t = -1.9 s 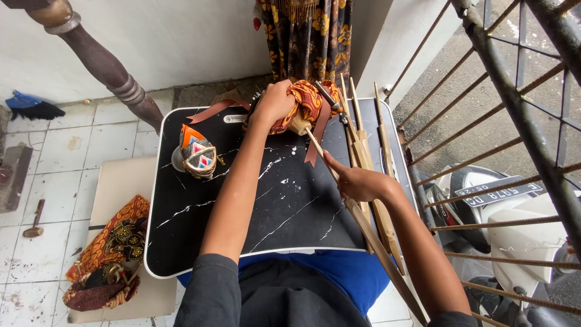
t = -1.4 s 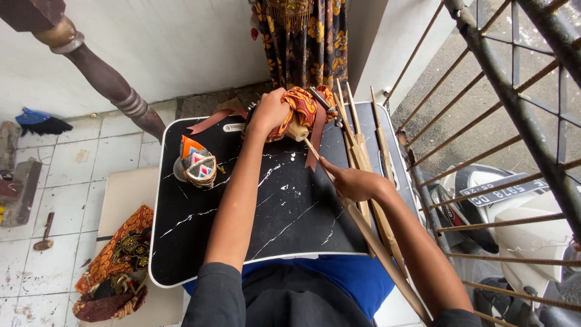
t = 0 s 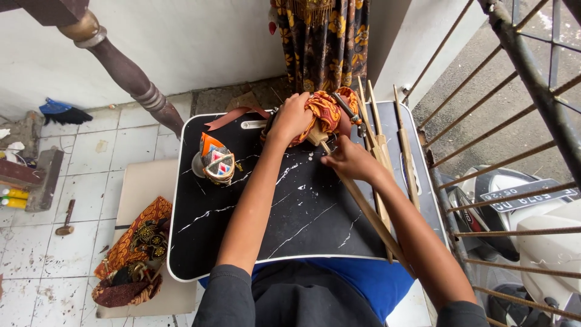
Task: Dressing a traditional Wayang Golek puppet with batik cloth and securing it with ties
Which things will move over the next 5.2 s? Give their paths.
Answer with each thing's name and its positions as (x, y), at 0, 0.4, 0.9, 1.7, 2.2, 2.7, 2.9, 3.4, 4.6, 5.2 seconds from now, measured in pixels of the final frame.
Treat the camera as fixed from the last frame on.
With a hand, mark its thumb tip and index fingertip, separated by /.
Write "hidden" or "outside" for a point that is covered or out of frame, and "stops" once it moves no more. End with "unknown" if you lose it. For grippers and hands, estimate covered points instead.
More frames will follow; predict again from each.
puppet body with orange batik skirt: (318, 114) (317, 120) (300, 126) (287, 123) stops
tapered wooden puppet rod: (359, 198) (319, 189) (312, 181) stops
painted crowned puppet head: (217, 161) (217, 161) (217, 161) (216, 157) (222, 106) (287, 55) (291, 47) (291, 46) (288, 51) (286, 60)
left hand: (306, 110)/(312, 101) (307, 122)/(314, 114) (307, 148)/(303, 121) (197, 168)/(194, 133) (209, 105)/(196, 74) (266, 17)/(265, 36) (273, 10)/(269, 32) (282, 41)/(272, 20) (286, 47)/(272, 28) (286, 44)/(271, 34)
right hand: (322, 161)/(332, 149) (310, 167)/(317, 171) (316, 164)/(320, 161) (193, 192)/(190, 144) (203, 146)/(202, 87) (284, 76)/(288, 43) (277, 70)/(286, 29) (286, 66)/(291, 29) (284, 70)/(286, 37) (284, 68)/(293, 37)

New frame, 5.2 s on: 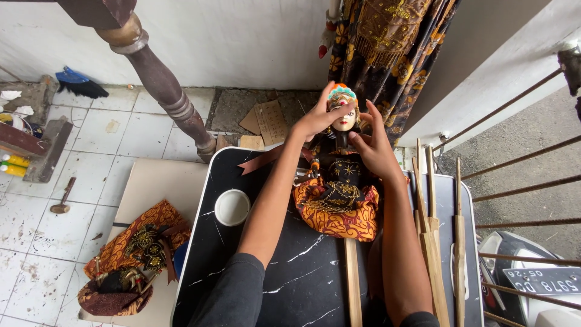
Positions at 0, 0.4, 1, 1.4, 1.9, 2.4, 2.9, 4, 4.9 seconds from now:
puppet body with orange batik skirt: (340, 195) (340, 195) (340, 195) (340, 195) (340, 195) (318, 188) (318, 189) (322, 180) (325, 180)
tapered wooden puppet rod: (350, 254) (350, 254) (350, 254) (337, 253) (338, 254) (330, 252) (330, 254) (331, 247) (331, 248)
painted crowned puppet head: (342, 108) (342, 109) (342, 111) (341, 95) (331, 95) (314, 95) (314, 93) (323, 80) (324, 83)
left hand: (357, 106)/(335, 81) (356, 112)/(341, 88) (351, 112)/(340, 91) (353, 96)/(336, 70) (337, 95)/(330, 75) (326, 96)/(308, 74) (326, 84)/(311, 74) (334, 77)/(321, 61) (334, 80)/(320, 61)
right hand: (349, 133)/(367, 100) (354, 138)/(369, 106) (371, 268)/(359, 266) (339, 247)/(345, 255) (336, 230)/(336, 249) (324, 228)/(322, 243) (320, 229)/(319, 246) (325, 217)/(331, 236) (325, 220)/(330, 240)

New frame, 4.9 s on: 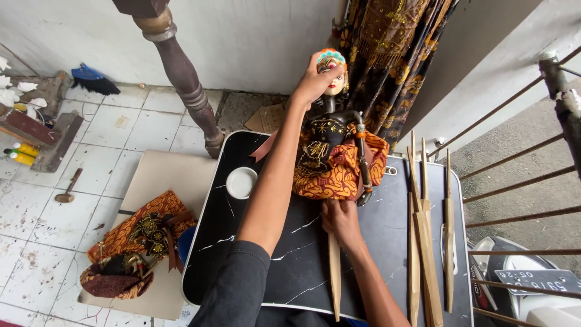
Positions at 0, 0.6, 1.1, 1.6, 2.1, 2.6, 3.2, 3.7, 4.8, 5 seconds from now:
puppet body with orange batik skirt: (330, 157) (333, 157) (341, 162) (342, 163) (348, 154) (350, 151) (343, 156) (342, 155) (333, 176) (329, 178)
tapered wooden puppet rod: (333, 223) (341, 221) (332, 226) (340, 224) (347, 218) (345, 217) (342, 221) (342, 222) (337, 282) (333, 293)
painted crowned puppet head: (332, 73) (335, 70) (346, 69) (350, 64) (372, 43) (352, 43) (340, 52) (345, 50) (335, 53) (330, 52)
left hand: (342, 68)/(329, 55) (345, 63)/(330, 52) (353, 63)/(335, 52) (359, 133)/(328, 80) (333, 116)/(324, 97) (348, 120)/(333, 106) (330, 106)/(325, 106) (318, 105)/(310, 102) (314, 99)/(306, 97) (309, 96)/(299, 94)
right hand: (329, 195)/(333, 213) (335, 199)/(338, 214) (329, 201)/(331, 219) (335, 201)/(336, 216) (345, 196)/(345, 201) (344, 185)/(340, 198) (342, 190)/(339, 191) (344, 199)/(338, 193) (334, 230)/(343, 219) (356, 262)/(358, 268)

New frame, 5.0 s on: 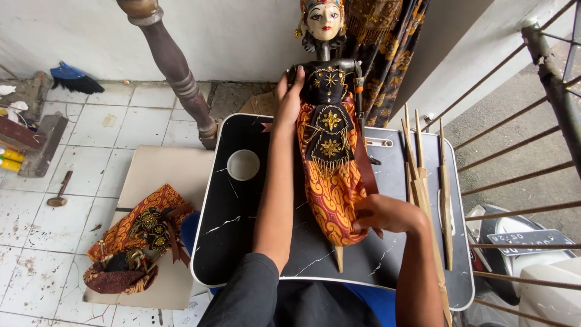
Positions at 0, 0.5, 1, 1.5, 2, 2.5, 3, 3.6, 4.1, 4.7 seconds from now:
puppet body with orange batik skirt: (330, 141) (339, 139) (340, 123) (367, 120) (375, 127) (375, 123) (341, 139) (339, 141) (341, 144) (341, 147)
tapered wooden puppet rod: (339, 256) (346, 255) (355, 238) (353, 237) (355, 236) (359, 240) (359, 255) (354, 258) (348, 269) (344, 275)
painted crowned puppet head: (323, 17) (341, 14) outside outside outside outside outside (321, 10) (333, 13) (337, 2)
left hand: (304, 63)/(293, 65) (317, 65)/(315, 67) (320, 59)/(312, 50) (348, 103)/(340, 69) (332, 147)/(342, 107) (320, 127)/(313, 90) (313, 65)/(311, 49) (305, 62)/(301, 52) (314, 66)/(309, 55) (311, 64)/(307, 53)
right hand: (359, 224)/(361, 230) (318, 156)/(337, 149) (328, 134)/(331, 121) (361, 124)/(361, 115) (382, 131)/(385, 120) (373, 124)/(376, 113) (337, 141)/(338, 130) (353, 203)/(371, 206) (376, 117)/(396, 91) (352, 148)/(372, 128)

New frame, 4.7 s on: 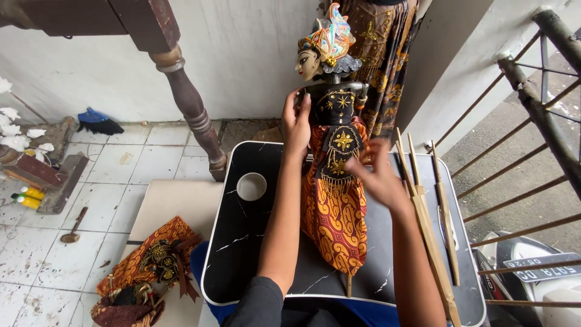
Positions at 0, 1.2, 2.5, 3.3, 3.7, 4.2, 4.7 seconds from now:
puppet body with orange batik skirt: (338, 163) (331, 163) (199, 163) (13, 306) (90, 291) (152, 273) (172, 265)
tapered wooden puppet rod: (349, 284) (340, 289) (243, 288) outside outside hidden hidden
painted crowned puppet head: (324, 47) (332, 46) outside (27, 175) (103, 215) (165, 222) (180, 226)
left hand: (306, 95)/(303, 87) (302, 95)/(301, 88) (158, 74)/(155, 62) outside (69, 263)/(73, 257) (133, 252)/(134, 250) (158, 248)/(159, 250)
right hand: (345, 162)/(362, 145) (335, 199)/(356, 203) (230, 90)/(235, 48) (47, 237)/(55, 201) (115, 250)/(117, 233) (169, 250)/(173, 238) (178, 248)/(183, 238)

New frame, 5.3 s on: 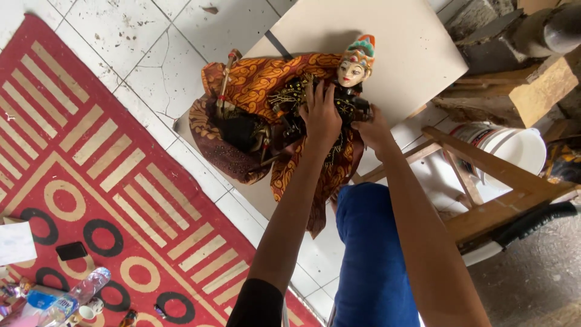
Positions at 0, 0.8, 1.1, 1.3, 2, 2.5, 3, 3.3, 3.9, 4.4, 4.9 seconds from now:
puppet body with orange batik skirt: (336, 150) (346, 186) (346, 186) (346, 186) (346, 186) (346, 186) (346, 186) (346, 186) hidden hidden hidden
left hand: (331, 105)/(333, 87) (350, 89)/(348, 76) (399, 100)/(397, 77) outside unknown
right hand: (347, 124)/(365, 106) (378, 100)/(395, 78) (495, 110)/(505, 73) outside unknown

